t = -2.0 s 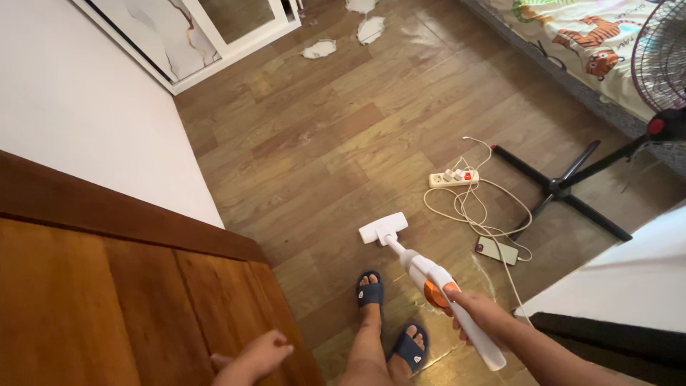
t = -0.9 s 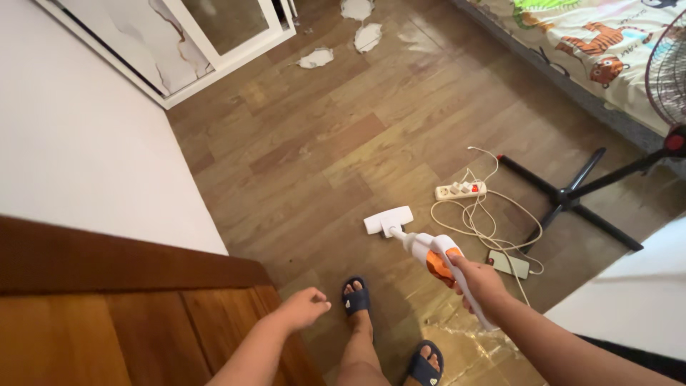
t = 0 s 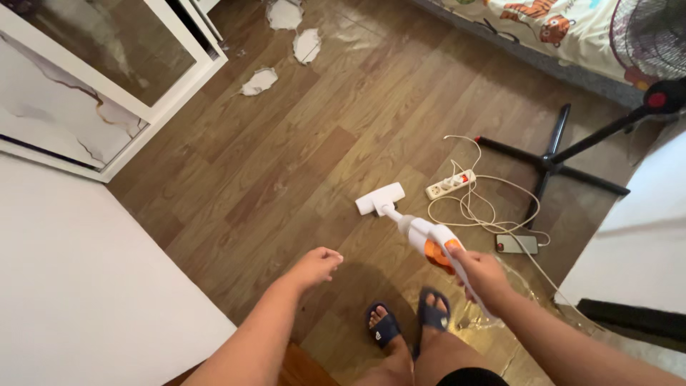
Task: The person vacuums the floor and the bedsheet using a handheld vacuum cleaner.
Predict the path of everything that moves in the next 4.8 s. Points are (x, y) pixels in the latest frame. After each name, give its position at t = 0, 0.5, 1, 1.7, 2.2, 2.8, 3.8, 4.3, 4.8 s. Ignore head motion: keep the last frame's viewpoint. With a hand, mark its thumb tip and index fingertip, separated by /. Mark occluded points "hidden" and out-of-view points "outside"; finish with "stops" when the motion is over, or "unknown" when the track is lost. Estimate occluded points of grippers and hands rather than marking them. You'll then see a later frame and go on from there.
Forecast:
white and orange handheld vacuum cleaner: (427, 237) (419, 221) (409, 192) (380, 110) (341, 44) outside outside outside outside
left hand: (340, 258)/(339, 259) (338, 261)/(338, 263) (337, 249)/(338, 252) (335, 187)/(336, 194) (273, 123)/(277, 128) (270, 59)/(274, 68) (266, 13)/(271, 23) outside/(275, 6) outside/(261, 7)
right hand: (455, 249)/(451, 269) (445, 228)/(444, 250) (434, 196)/(434, 218) (396, 125)/(407, 125) (355, 58)/(363, 60) outside outside outside outside

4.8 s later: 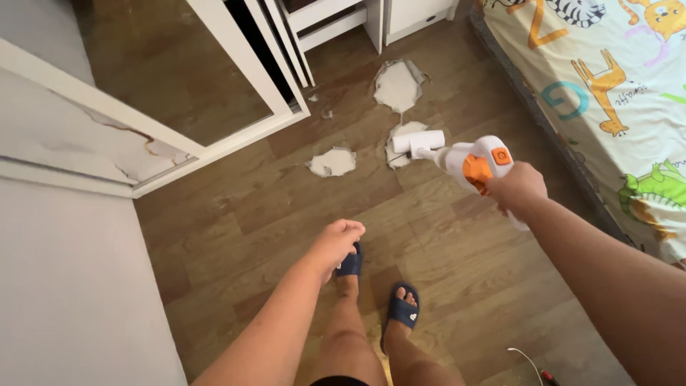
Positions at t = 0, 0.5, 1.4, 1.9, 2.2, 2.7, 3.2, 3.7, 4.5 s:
white and orange handheld vacuum cleaner: (466, 163) (456, 125) (410, 71) (410, 79) (410, 67) (424, 76) (464, 123) (416, 152) (360, 201)
left hand: (361, 230)/(362, 230) (324, 171)/(328, 174) (306, 159)/(310, 162) (304, 171)/(308, 174) (303, 170)/(307, 173) (304, 167)/(309, 170) (309, 163)/(315, 166) (321, 182)/(324, 183) (317, 242)/(322, 241)
right hand: (491, 190)/(499, 191) (475, 155)/(482, 160) (426, 90)/(434, 92) (430, 93)/(438, 95) (431, 85)/(438, 85) (452, 81)/(461, 85) (493, 152)/(502, 163) (445, 173)/(453, 176) (397, 218)/(402, 211)

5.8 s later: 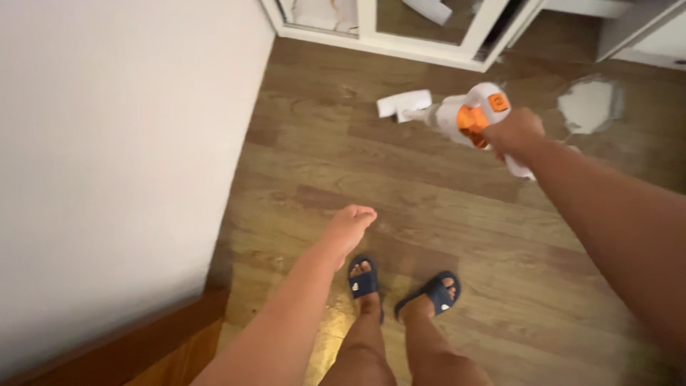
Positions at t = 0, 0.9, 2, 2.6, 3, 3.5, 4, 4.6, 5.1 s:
white and orange handheld vacuum cleaner: (461, 118) (427, 121) (334, 154) (322, 251) (271, 308) (288, 315) outside (348, 381) (438, 345)
left hand: (372, 214)/(372, 214) (314, 224)/(319, 222) (324, 293)/(328, 287) (314, 368)/(317, 356) outside outside outside outside (604, 352)/(584, 344)
right hand: (491, 137)/(498, 145) (473, 129)/(486, 130) (374, 124)/(377, 113) (326, 200)/(323, 189) (274, 264)/(269, 252) (292, 274)/(283, 270) (265, 367)/(259, 351) (322, 341)/(316, 331) (389, 319)/(392, 330)

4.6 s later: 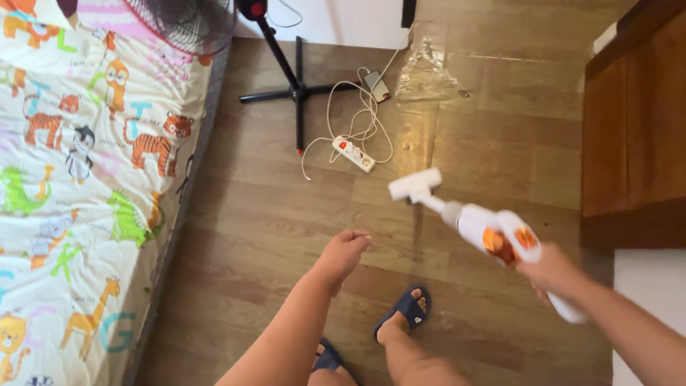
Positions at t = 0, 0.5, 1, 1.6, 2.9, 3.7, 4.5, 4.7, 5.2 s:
white and orange handheld vacuum cleaner: (481, 227) (395, 258) (273, 241) (204, 181) (254, 177) (139, 131) (145, 145) (140, 122) (158, 66)
left hand: (368, 240)/(369, 239) (293, 306)/(299, 301) (187, 375)/(200, 364) (141, 307)/(155, 303) (103, 205)/(117, 205) (79, 202)/(95, 204) (94, 178)/(109, 181) (94, 179)/(108, 182) (97, 170)/(111, 174)
right hand: (519, 268)/(526, 276) (448, 286)/(441, 271) (300, 257)/(309, 253) (222, 189)/(228, 185) (279, 187)/(287, 185) (156, 144)/(166, 146) (156, 165)/(164, 169) (153, 138)/(164, 140) (169, 77)/(175, 76)

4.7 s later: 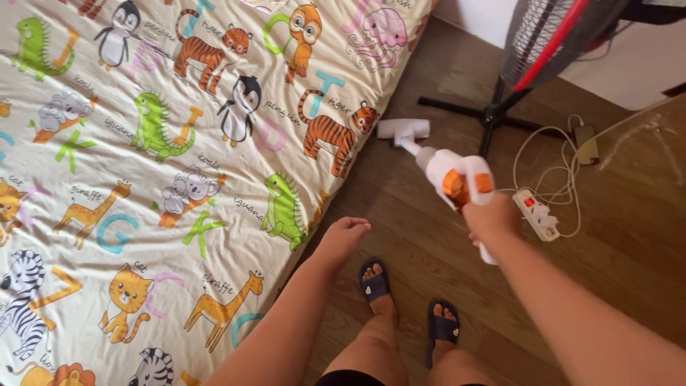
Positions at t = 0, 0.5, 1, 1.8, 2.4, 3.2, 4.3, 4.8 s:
white and orange handheld vacuum cleaner: (447, 174) (470, 94) (452, 53) (447, 5) outside (464, 8) (229, 306) (89, 266)
left hand: (368, 225)/(368, 224) (366, 211)/(366, 210) (351, 201)/(351, 202) (353, 184)/(353, 186) (383, 132)/(380, 135) (347, 149)/(345, 153) outside/(203, 382) outside
right hand: (472, 210)/(477, 213) (483, 116)/(487, 116) (462, 51)/(488, 39) outside/(481, 1) outside (470, 10)/(495, 3) (291, 318)/(297, 276) (129, 258)/(143, 227)

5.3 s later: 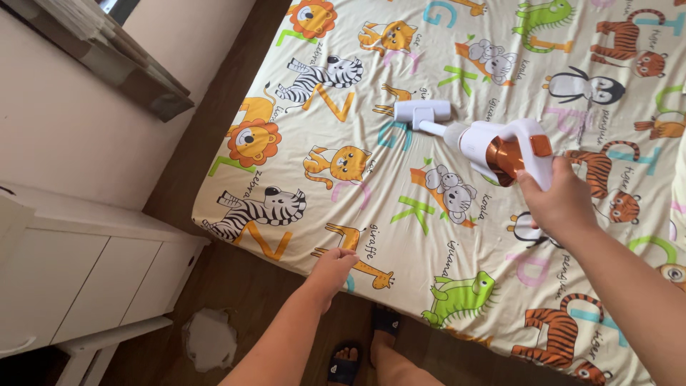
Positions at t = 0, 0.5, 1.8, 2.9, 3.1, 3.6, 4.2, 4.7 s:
white and orange handheld vacuum cleaner: (489, 147) (483, 88) (464, 220) (361, 123) (351, 98) (321, 59) (317, 3) (378, 121)
left hand: (356, 257)/(355, 257) (358, 244)/(357, 246) (329, 235)/(332, 234) (278, 203)/(284, 206) (270, 197)/(276, 199) (256, 182)/(262, 185) (231, 185)/(236, 190) (241, 176)/(248, 179)
right hand: (518, 173)/(545, 175) (509, 101)/(535, 98) (551, 269)/(557, 244) (392, 153)/(418, 148) (381, 122)/(406, 116) (338, 72)/(363, 74) (335, 6)/(355, 3) (442, 148)/(454, 140)

